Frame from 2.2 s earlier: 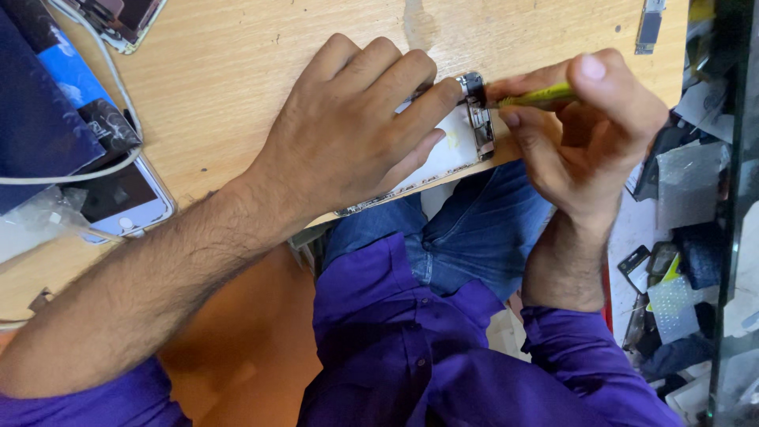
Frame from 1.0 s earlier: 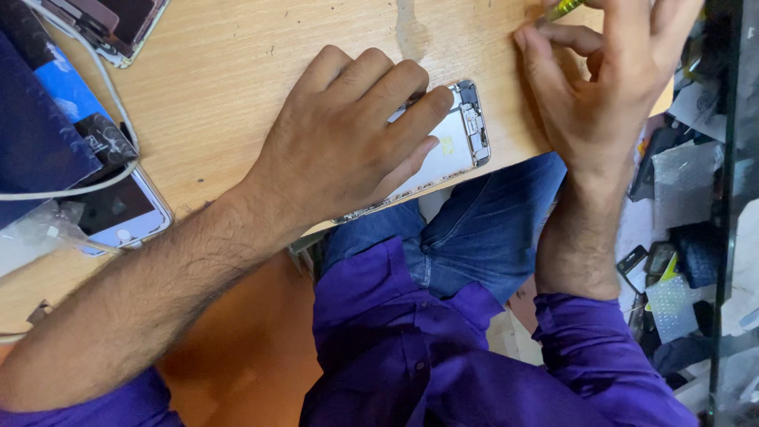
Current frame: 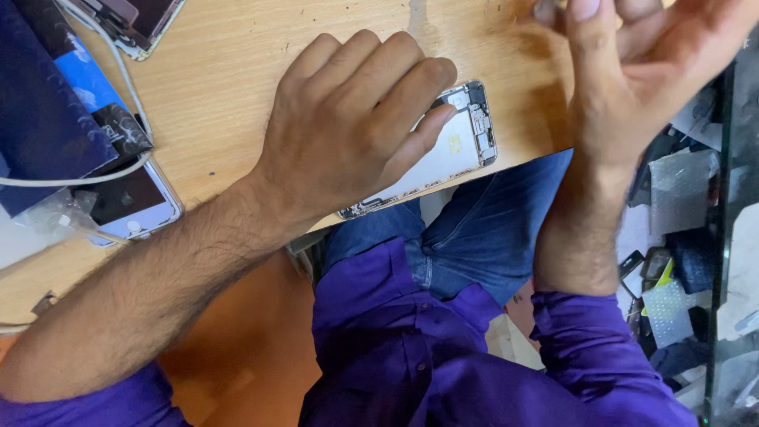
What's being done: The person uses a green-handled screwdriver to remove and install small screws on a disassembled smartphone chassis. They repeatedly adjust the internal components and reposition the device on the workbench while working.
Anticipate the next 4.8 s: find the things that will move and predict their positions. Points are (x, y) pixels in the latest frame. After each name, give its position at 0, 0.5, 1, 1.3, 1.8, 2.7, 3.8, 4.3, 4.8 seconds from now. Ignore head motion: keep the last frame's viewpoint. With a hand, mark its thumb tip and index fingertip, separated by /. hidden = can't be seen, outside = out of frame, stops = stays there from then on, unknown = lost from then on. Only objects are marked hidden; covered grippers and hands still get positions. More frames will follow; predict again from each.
green-handled screwdriver: (587, 36) (593, 53) (598, 67) (596, 97) (602, 76) (545, 85) (545, 82) (539, 82) (566, 42)
left hand: (449, 112)/(440, 74) (456, 120)/(450, 95) (459, 120)/(443, 100) (455, 115)/(437, 102) (456, 133)/(448, 81) (451, 190)/(463, 79) (443, 194)/(458, 92) (448, 187)/(457, 92) (450, 120)/(434, 79)
right hand: (588, 21)/outside (527, 76)/(730, 36) (524, 93)/(700, 73) (513, 111)/(705, 105) (558, 88)/(755, 59) (505, 102)/(613, 67) (497, 92)/(607, 54) (511, 96)/(604, 55) outside

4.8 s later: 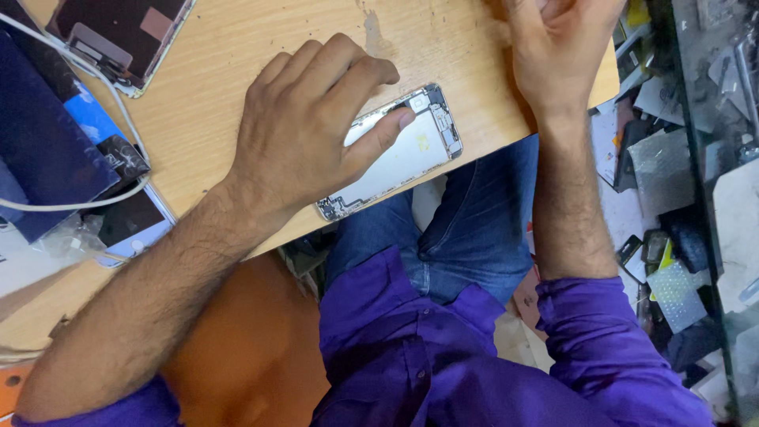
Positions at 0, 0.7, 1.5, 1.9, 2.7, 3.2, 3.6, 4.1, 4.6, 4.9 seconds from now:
green-handled screwdriver: (487, 46) outside (513, 102) (495, 126) (499, 76) (495, 78) (468, 90) (476, 85) (473, 96) (460, 96)
left hand: (397, 120)/(379, 88) (398, 104)/(380, 87) (415, 129)/(399, 107) (407, 129)/(393, 105) (400, 144)/(396, 110) (401, 145)/(391, 115) (402, 145)/(393, 117) (374, 115)/(390, 95) (371, 116)/(379, 95) (370, 119)/(377, 99)
right hand: outside outside (458, 117)/(608, 102) (441, 124)/(578, 132) (460, 100)/(573, 55) (457, 102)/(567, 53) (442, 106)/(507, 70) (441, 106)/(503, 55) (439, 112)/(496, 56) (441, 112)/(499, 62)

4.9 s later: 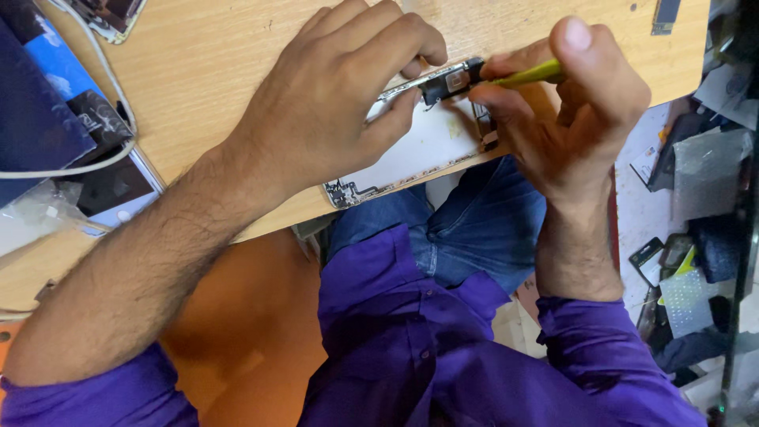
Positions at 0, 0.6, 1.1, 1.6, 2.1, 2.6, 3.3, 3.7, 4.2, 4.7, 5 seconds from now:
green-handled screwdriver: (529, 75) (488, 159) (482, 157) (499, 144) (487, 161) (489, 156) hidden hidden (561, 38) (539, 48) (536, 49)
left hand: (408, 92)/(422, 68) (411, 81)/(403, 82) (396, 95)/(402, 79) (400, 139)/(416, 90) (404, 114)/(415, 81) (405, 123)/(406, 90) (402, 120)/(415, 90) (406, 124)/(417, 88) (410, 123)/(410, 89) (414, 123)/(402, 97) (415, 124)/(403, 95)
right hand: (495, 90)/(602, 36) (462, 123)/(448, 96) (458, 116)/(451, 95) (470, 110)/(466, 103) (457, 124)/(451, 108) (460, 120)/(453, 106) outside outside (502, 68)/outside (486, 78)/(641, 2) (486, 75)/outside

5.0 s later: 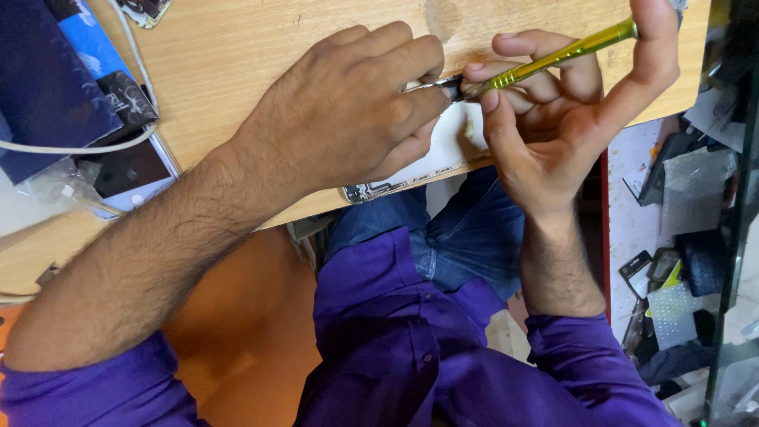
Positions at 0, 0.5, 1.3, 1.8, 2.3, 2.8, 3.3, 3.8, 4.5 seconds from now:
green-handled screwdriver: (548, 63) (551, 60) (551, 57) (550, 59) (550, 67) (559, 70) (582, 75) stops
open smartphone chassis: (420, 142) (420, 140) (419, 140) (422, 139) (421, 139) (422, 148) (436, 151) (440, 155) (433, 150)
left hand: (430, 128)/(421, 101) (428, 128)/(415, 103) (428, 128)/(413, 106) (426, 124)/(416, 103) (425, 125)/(418, 105) (458, 136)/(442, 95) (473, 136)/(452, 105) (470, 128)/(456, 105) (467, 124)/(452, 97)
right hand: (501, 85)/(642, 22) (500, 83)/(644, 21) (499, 82)/(643, 17) (501, 85)/outside (499, 87)/(673, 7) (496, 96)/(669, 26) (512, 105)/(698, 33) (513, 106)/(695, 31) (511, 99)/(689, 28)

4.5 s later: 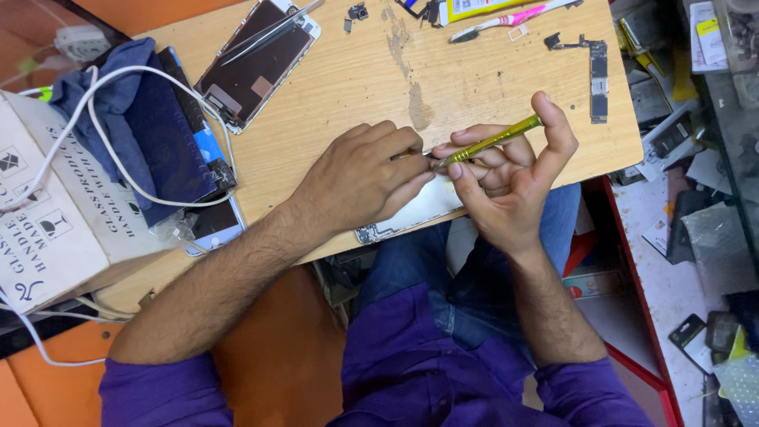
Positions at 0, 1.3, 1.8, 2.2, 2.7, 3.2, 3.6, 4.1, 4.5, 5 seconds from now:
green-handled screwdriver: (490, 142) (452, 154) (447, 149) (447, 150) (440, 147) (545, 385) (602, 290) (641, 225) (689, 214) (535, 41)
open smartphone chassis: (409, 200) (407, 195) (407, 194) (409, 190) (407, 191) (409, 187) (417, 185) (420, 190) (417, 190) (415, 194)
left hand: (429, 181)/(418, 165) (407, 181)/(414, 163) (406, 177)/(409, 166) (403, 177)/(405, 166) (406, 176)/(404, 166) (402, 176)/(411, 163) (401, 171)/(411, 162) (413, 179)/(421, 165) stops
right hand: (457, 163)/(540, 109) (443, 165)/(467, 126) (430, 164)/(451, 126) (435, 159)/(447, 123) (430, 159)/(434, 120) (482, 334)/(493, 334) (494, 364)/(499, 339) (625, 224)/(621, 206) (673, 209)/(693, 195) (520, 54)/outside

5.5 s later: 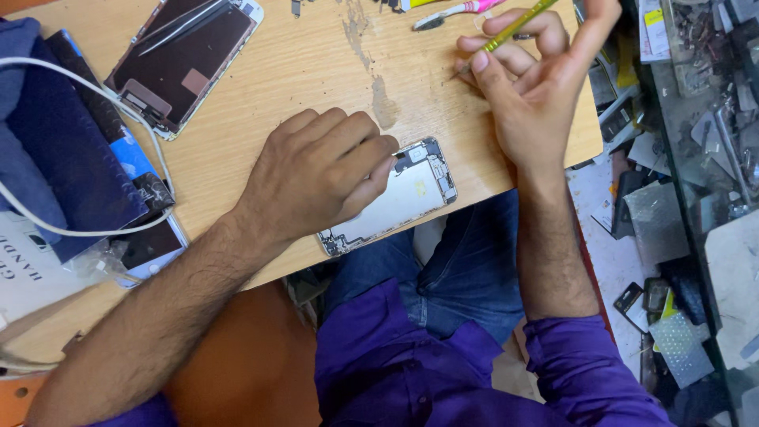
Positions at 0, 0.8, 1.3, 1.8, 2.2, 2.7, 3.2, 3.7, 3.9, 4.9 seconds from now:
green-handled screwdriver: (508, 32) (493, 120) (493, 128) (496, 135) (497, 133) (483, 115) (472, 125) (443, 139) (445, 134) (459, 134)
left hand: (387, 161)/(382, 150) (407, 160)/(403, 143) (406, 159)/(395, 147) (404, 162)/(386, 154) (411, 165)/(393, 147) (398, 200)/(392, 176) (397, 194)/(377, 172) (395, 200)/(393, 176) (396, 202)/(403, 165) (399, 204)/(405, 161)
right hand: (480, 55)/outside (454, 139)/(583, 88) (449, 144)/(587, 105) (448, 145)/(590, 120) (452, 146)/(596, 115) (447, 137)/(550, 78) (441, 140)/(508, 101) (434, 147)/(467, 119) (431, 144)/(472, 117) (441, 142)/(486, 111)

